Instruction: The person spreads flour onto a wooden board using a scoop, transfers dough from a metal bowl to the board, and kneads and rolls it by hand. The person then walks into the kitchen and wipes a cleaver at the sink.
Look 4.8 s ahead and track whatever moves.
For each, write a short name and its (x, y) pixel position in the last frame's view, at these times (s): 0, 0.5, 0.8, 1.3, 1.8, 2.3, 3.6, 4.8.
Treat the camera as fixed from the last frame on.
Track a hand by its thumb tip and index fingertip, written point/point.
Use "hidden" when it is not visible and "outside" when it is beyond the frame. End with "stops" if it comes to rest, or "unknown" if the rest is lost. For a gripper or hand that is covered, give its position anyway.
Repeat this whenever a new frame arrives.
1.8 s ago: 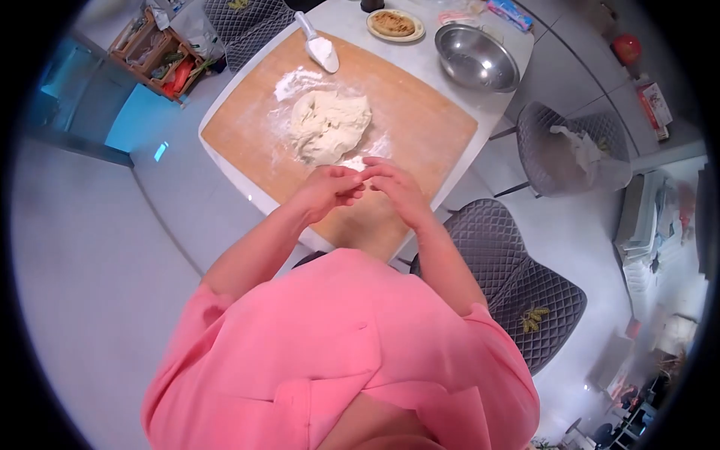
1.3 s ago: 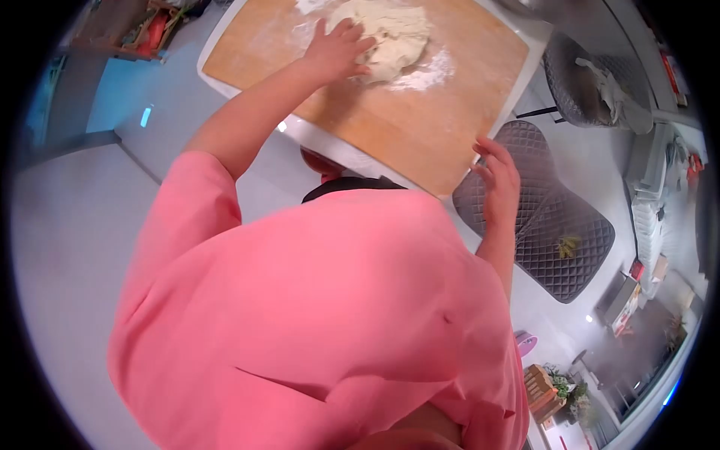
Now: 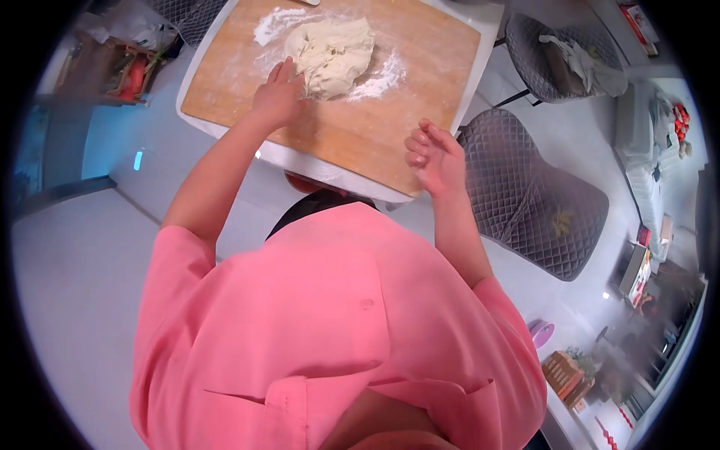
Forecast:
lump of white dough: (331, 56) (331, 56) (331, 56) (331, 56) (331, 56) (331, 56) (316, 72) (330, 55)
left hand: (299, 102)/(301, 76) (359, 123)/(362, 105) (359, 96)/(361, 92) (313, 66)/(314, 58) (285, 80)/(307, 52) (286, 55)/(287, 48) (293, 102)/(303, 61) (313, 26)/(305, 29)
right hand: (433, 128)/(425, 125) (429, 99)/(415, 89) (391, 74)/(379, 61) (341, 59)/(345, 51) (360, 91)/(368, 87) (381, 74)/(390, 71) (320, 42)/(323, 41) (342, 18)/(348, 29)

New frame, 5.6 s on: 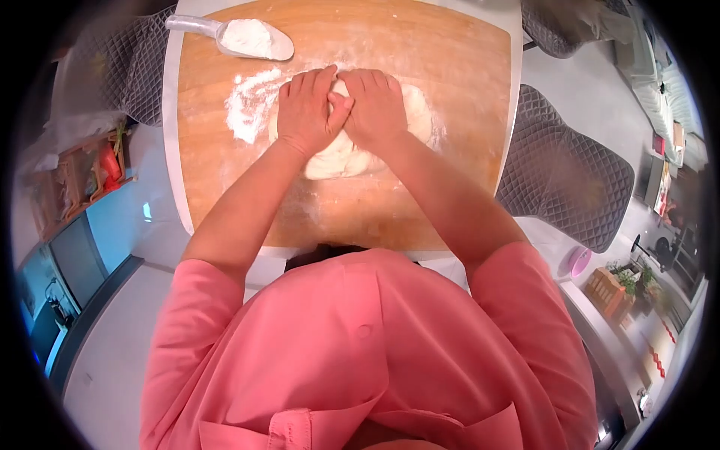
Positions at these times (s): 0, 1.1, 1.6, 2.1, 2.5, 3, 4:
lump of white dough: (352, 130) (369, 130) (373, 168) (340, 142) (359, 153) (360, 196) (358, 142)
left hand: (354, 101)/(335, 67) (371, 112)/(353, 86) (333, 185)/(328, 162) (295, 143)/(279, 123) (333, 194)/(318, 187) (352, 180)/(344, 136) (337, 98)/(323, 82)
right hand: (335, 98)/(340, 77) (399, 98)/(401, 96) (335, 149)/(344, 145) (299, 76)/(306, 58) (387, 82)/(413, 66) (380, 217)/(366, 203) (322, 58)/(346, 68)

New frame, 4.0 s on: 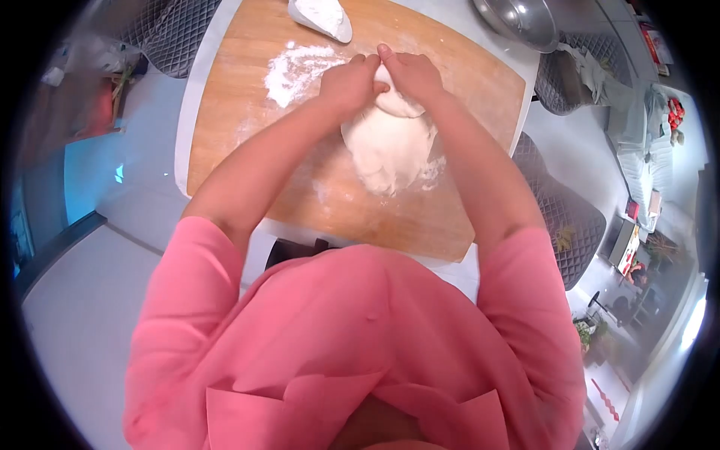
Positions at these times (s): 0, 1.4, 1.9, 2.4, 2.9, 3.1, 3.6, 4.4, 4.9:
lump of white dough: (389, 133) (373, 128) (385, 124) (384, 130) (379, 127) (372, 146) (363, 125) (382, 152) (380, 171)
left hand: (382, 90)/(372, 73) (364, 136)/(358, 100) (401, 52)/(385, 57) (402, 79)/(396, 78) (411, 69)/(400, 65) (385, 92)/(378, 86) (355, 74)/(353, 70) (377, 219)/(368, 212) (375, 176)/(385, 144)
right hand: (383, 51)/(392, 69) (395, 102)/(397, 95) (397, 62)/(402, 67) (417, 109)/(426, 94) (420, 93)/(423, 85) (390, 88)/(393, 101) (366, 65)/(370, 63) (418, 129)/(434, 123) (400, 188)/(405, 170)

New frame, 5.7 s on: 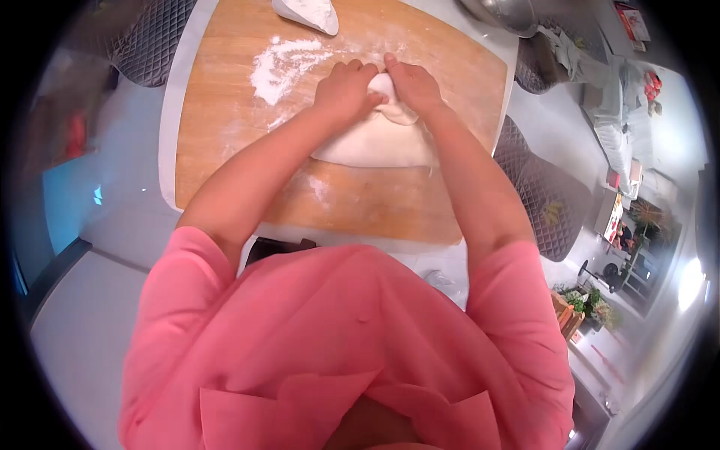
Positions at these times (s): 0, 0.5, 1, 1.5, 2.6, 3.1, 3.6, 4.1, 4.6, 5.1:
lump of white dough: (377, 129) (371, 119) (358, 125) (379, 117) (393, 123) (379, 138) (367, 112) (376, 144) (383, 111) (364, 132)
left hand: (383, 100)/(372, 77) (343, 108)/(333, 87) (335, 111)/(340, 89) (418, 97)/(402, 85) (387, 68)/(379, 68) (387, 104)/(378, 106) (365, 65)/(363, 62) (393, 151)/(377, 133) (375, 72)/(357, 76) (310, 154)/(293, 127)
right hand: (391, 60)/(392, 71) (339, 74)/(344, 72) (364, 67)/(391, 98) (396, 79)/(400, 77) (432, 119)/(437, 111) (386, 103)/(389, 112) (375, 54)/(377, 50) (413, 142)/(415, 135) (425, 66)/(425, 70) (360, 106)/(359, 103)

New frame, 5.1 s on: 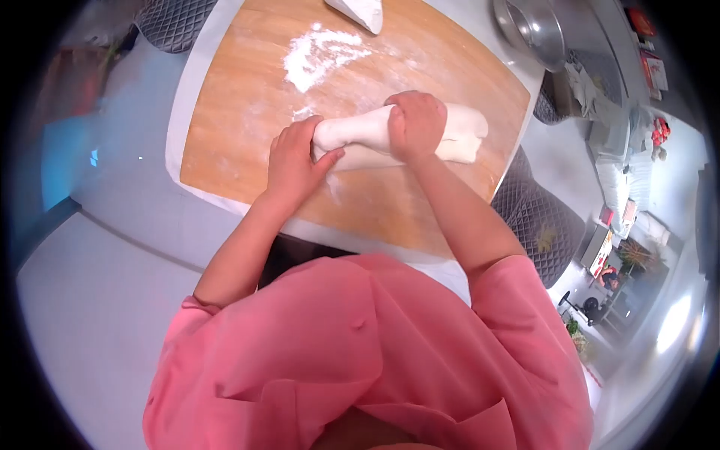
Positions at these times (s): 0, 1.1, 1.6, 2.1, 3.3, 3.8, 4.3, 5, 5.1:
lump of white dough: (394, 137) (384, 119) (397, 126) (420, 167) (414, 131) (408, 157) (413, 153) (410, 134) (413, 134)
left hand: (336, 150)/(325, 119) (329, 149)/(297, 112) (338, 169)/(328, 137) (417, 200)/(424, 169) (399, 199)/(414, 179) (389, 217)/(407, 198) (391, 208)/(408, 191) stops
right hand: (393, 111)/(392, 107) (298, 92)/(306, 75) (456, 115)/(469, 114) (444, 130)/(441, 114) (404, 41)/(421, 35) (434, 104)/(433, 103) (419, 59)/(418, 70) (411, 35)/(411, 42) (413, 31)/(415, 38)

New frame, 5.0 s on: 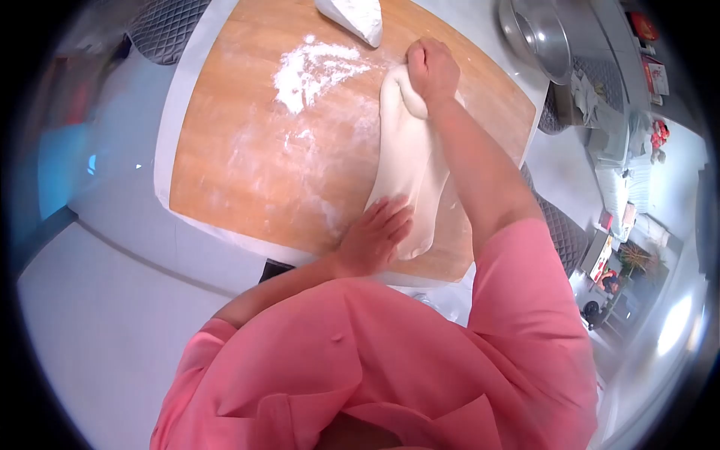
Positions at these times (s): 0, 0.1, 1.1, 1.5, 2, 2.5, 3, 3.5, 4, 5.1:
lump of white dough: (412, 156) (414, 157) (404, 159) (400, 175) (409, 145) (404, 192) (408, 147) (414, 177) (415, 166) (410, 170)
left hand: (391, 237)/(407, 222) (390, 236)/(407, 221) (388, 232)/(403, 212) (385, 239)/(402, 217) (400, 207)/(412, 187) (415, 168)/(403, 154) (438, 59)/(423, 64) (387, 188)/(368, 144) (381, 161)/(370, 126) (391, 257)/(378, 238)
right hand: (413, 47)/(413, 54) (415, 42)/(417, 49) (414, 52)/(428, 63) (415, 130)/(433, 127) (443, 67)/(444, 73) (437, 154)/(438, 152) (451, 59)/(445, 70) (415, 134)/(413, 129) (386, 102)/(388, 112) (462, 194)/(475, 182)

